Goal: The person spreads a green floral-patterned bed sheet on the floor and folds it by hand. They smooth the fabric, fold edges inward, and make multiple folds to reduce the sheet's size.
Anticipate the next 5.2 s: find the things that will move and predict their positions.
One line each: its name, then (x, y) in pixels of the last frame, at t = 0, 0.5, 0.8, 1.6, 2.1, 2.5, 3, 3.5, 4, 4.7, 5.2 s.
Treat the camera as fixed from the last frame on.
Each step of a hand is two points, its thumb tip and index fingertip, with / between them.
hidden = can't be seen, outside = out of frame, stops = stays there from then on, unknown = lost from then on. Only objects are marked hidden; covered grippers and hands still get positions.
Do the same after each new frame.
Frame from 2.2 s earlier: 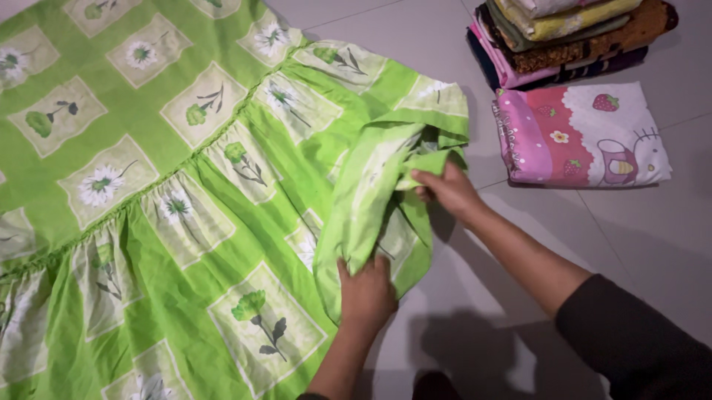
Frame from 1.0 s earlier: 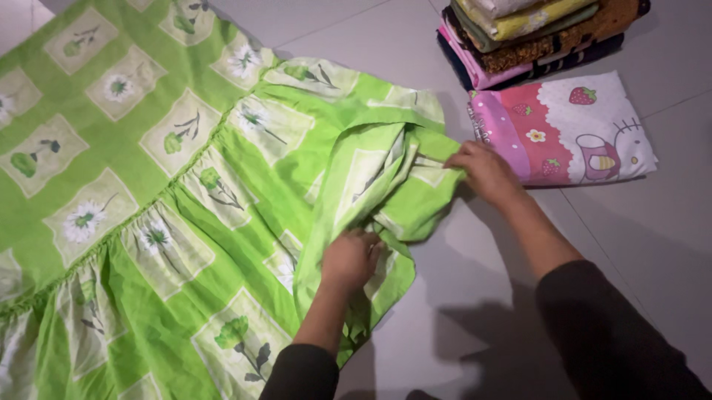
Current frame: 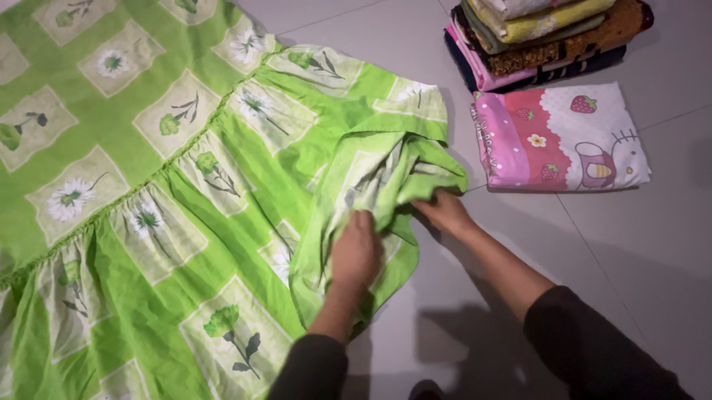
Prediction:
green floral bed sheet: (184, 194) (185, 194) (179, 198) (171, 200) (162, 209) (159, 218) (125, 243) (97, 248) (75, 247) (44, 179) (44, 179)
left hand: (373, 234)/(365, 215) (408, 268)/(406, 236) (422, 300)/(429, 290) (340, 262)/(305, 235) (385, 296)/(400, 277) (385, 305)/(372, 266) (419, 311)/(424, 292) (363, 338)/(359, 313) (351, 350)/(349, 346) (294, 209)/(296, 202) (348, 183)/(346, 159)
right hand: (411, 200)/(425, 191) (405, 180)/(420, 154) (466, 194)/(474, 194) (411, 183)/(418, 183) (396, 156)/(402, 162) (453, 168)/(461, 162) (369, 200)/(363, 172) (360, 299)/(343, 277) (411, 310)/(432, 302) (407, 212)/(410, 202) (441, 144)/(439, 139)

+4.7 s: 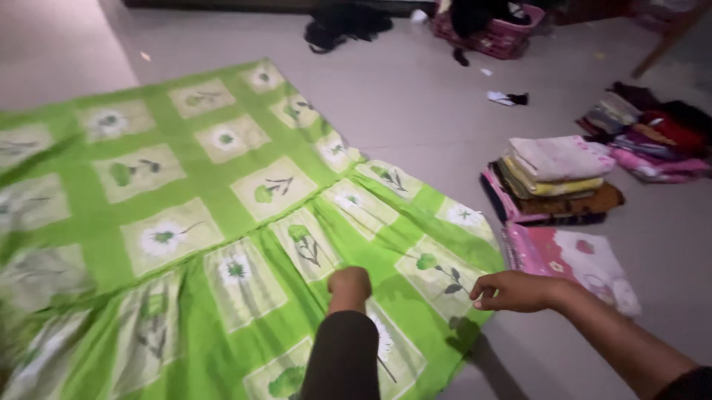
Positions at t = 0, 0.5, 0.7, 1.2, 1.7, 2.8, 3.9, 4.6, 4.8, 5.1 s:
green floral bed sheet: (217, 244) (217, 244) (217, 244) (268, 232) (255, 268) (284, 236) (305, 236) (316, 234) (311, 236) (328, 232)
folded pink Hello Kitty cloth: (573, 264) (573, 264) (573, 264) (573, 264) (573, 264) (591, 258) (661, 223) stops
left hand: (366, 286)/(364, 281) (419, 273)/(416, 253) (397, 271)/(393, 252) (378, 286)/(369, 256) (418, 258)/(394, 230) (447, 257)/(434, 252) (460, 236)/(458, 242) (475, 238)/(470, 243) (478, 241)/(468, 243) (487, 242)/(477, 244)
right hand: (481, 304)/(477, 297) (496, 257)/(492, 253) (492, 261)/(488, 257) (487, 234)/(485, 226) (452, 222)/(451, 208) (511, 264)/(509, 262) (500, 282)/(502, 285) (500, 257)/(496, 249) (528, 249)/(526, 247) (508, 249)/(507, 239)

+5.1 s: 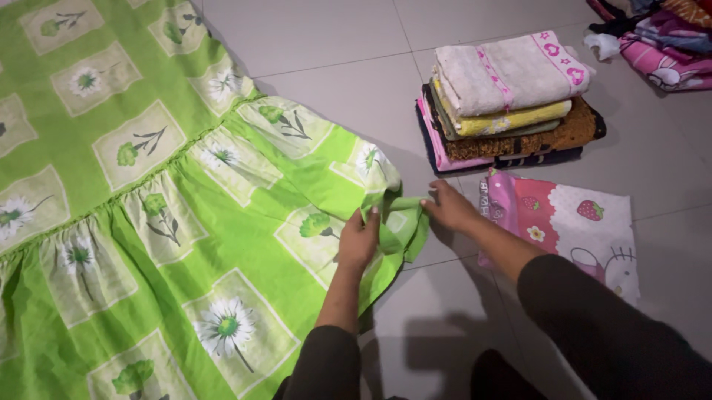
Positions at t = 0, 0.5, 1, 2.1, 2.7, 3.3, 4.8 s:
green floral bed sheet: (161, 211) (155, 211) (160, 214) (133, 239) (121, 242) (107, 240) (63, 255)
left hand: (376, 210)/(373, 209) (377, 207)/(373, 195) (419, 246)/(423, 225) (380, 286)/(373, 282) (374, 329)/(356, 323) (367, 265)/(352, 254) (269, 304)/(230, 300)
right hand: (426, 208)/(431, 193) (383, 188)/(373, 194) (464, 183)/(457, 180) (405, 264)/(394, 238) (392, 274)/(393, 265) (424, 230)/(433, 234) (260, 301)/(239, 267)

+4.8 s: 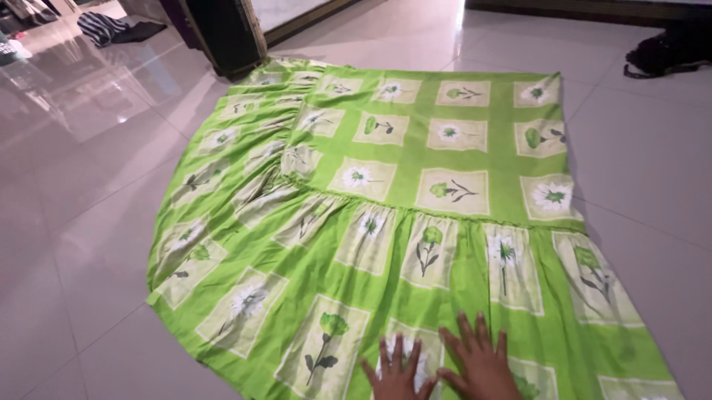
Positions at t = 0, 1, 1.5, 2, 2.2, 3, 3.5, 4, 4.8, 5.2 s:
green floral bed sheet: (373, 222) (376, 232) (386, 228) (389, 222) (392, 223) (363, 223) (373, 220) (371, 209) stops
left hand: (438, 381)/(418, 345) (384, 345)/(374, 314) (349, 382)/(331, 350) (291, 385)/(276, 359) (266, 377)/(263, 362) (389, 361)/(384, 325) (372, 374)/(362, 337) (364, 300)/(362, 295) (169, 178)/(217, 184) outside
right hand: (443, 376)/(449, 333) (414, 340)/(423, 303) outside/(376, 365) outside outside/(311, 391) outside/(369, 396) (436, 384)/(464, 358) (415, 300)/(436, 280) (410, 110)/(433, 118) outside

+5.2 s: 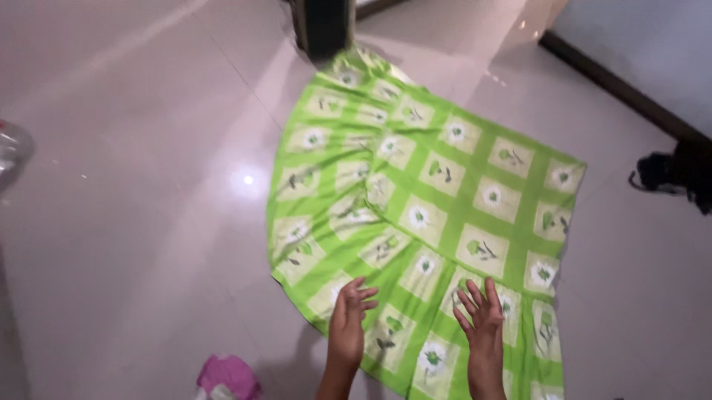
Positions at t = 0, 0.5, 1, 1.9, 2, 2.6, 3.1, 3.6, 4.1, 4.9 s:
left hand: (351, 293)/(364, 281) (280, 266)/(301, 256) (249, 140)/(267, 151) (191, 10)/(206, 14) outside/(199, 3) outside outside outside outside outside
right hand: (499, 318)/(490, 284) (448, 272)/(441, 232) (356, 125)/(367, 124) (258, 16)/(276, 26) (247, 4)/(265, 15) outside outside outside outside outside

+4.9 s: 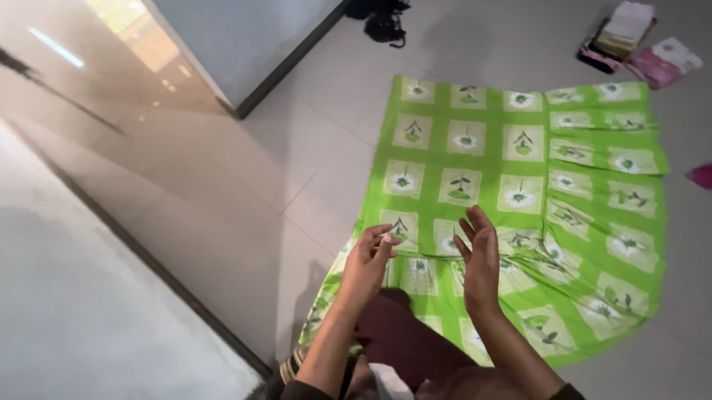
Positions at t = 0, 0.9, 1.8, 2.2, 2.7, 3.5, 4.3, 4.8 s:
green floral bed sheet: (517, 217) (517, 217) (517, 217) (517, 217) (450, 222) (449, 219) (456, 224) (455, 227)
left hand: (388, 236)/(389, 226) (349, 64)/(358, 69) (368, 146)/(374, 146) (383, 175)/(387, 175) (379, 167)/(381, 167) (377, 166)/(380, 168) (376, 159)/(382, 161) (381, 160)/(383, 161)
right hand: (485, 230)/(474, 209) (398, 91)/(410, 96) (365, 174)/(373, 178) (378, 193)/(383, 195) (370, 194)/(374, 196) (369, 192)/(374, 193) (363, 207)/(369, 207) (357, 217)/(360, 217)

